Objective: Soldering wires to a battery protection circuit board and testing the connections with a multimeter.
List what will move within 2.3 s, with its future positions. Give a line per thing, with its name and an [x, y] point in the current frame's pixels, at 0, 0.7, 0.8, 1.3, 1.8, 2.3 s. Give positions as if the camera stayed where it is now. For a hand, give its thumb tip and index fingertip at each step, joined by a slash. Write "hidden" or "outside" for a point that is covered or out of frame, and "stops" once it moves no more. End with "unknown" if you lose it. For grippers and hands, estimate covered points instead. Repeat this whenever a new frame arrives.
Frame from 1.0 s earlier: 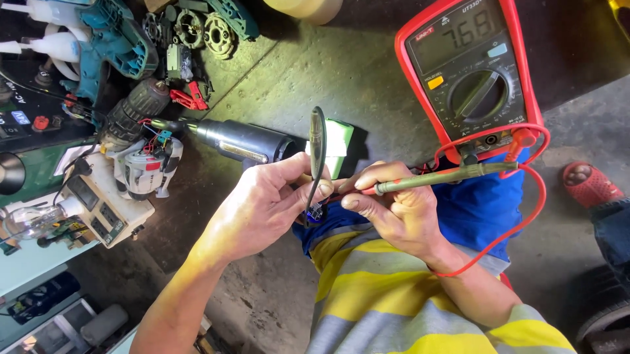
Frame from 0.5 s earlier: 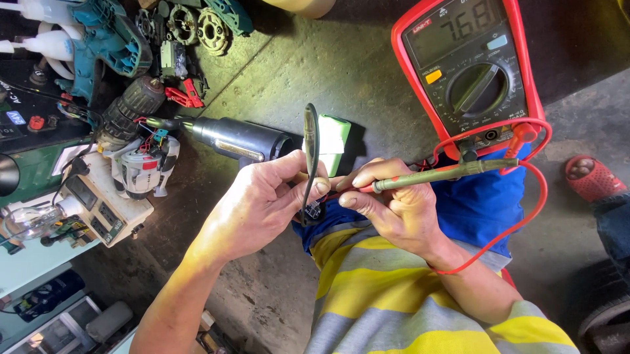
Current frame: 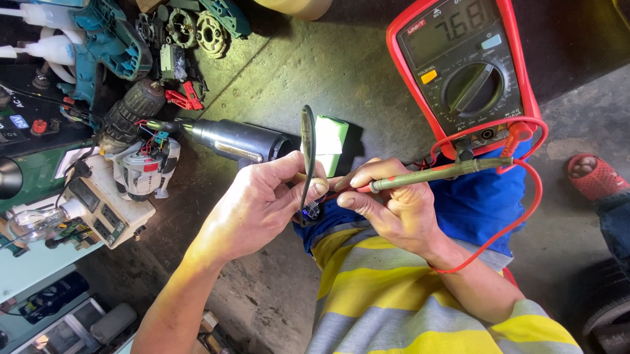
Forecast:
black multimeter probe: [307, 146] [306, 145] [306, 146] [307, 147] [307, 147] [321, 159]
left hand: [323, 184]/[325, 192] [323, 184]/[324, 192] [322, 185]/[324, 192] [324, 186]/[323, 193] [325, 186]/[324, 193] [327, 192]/[340, 187]

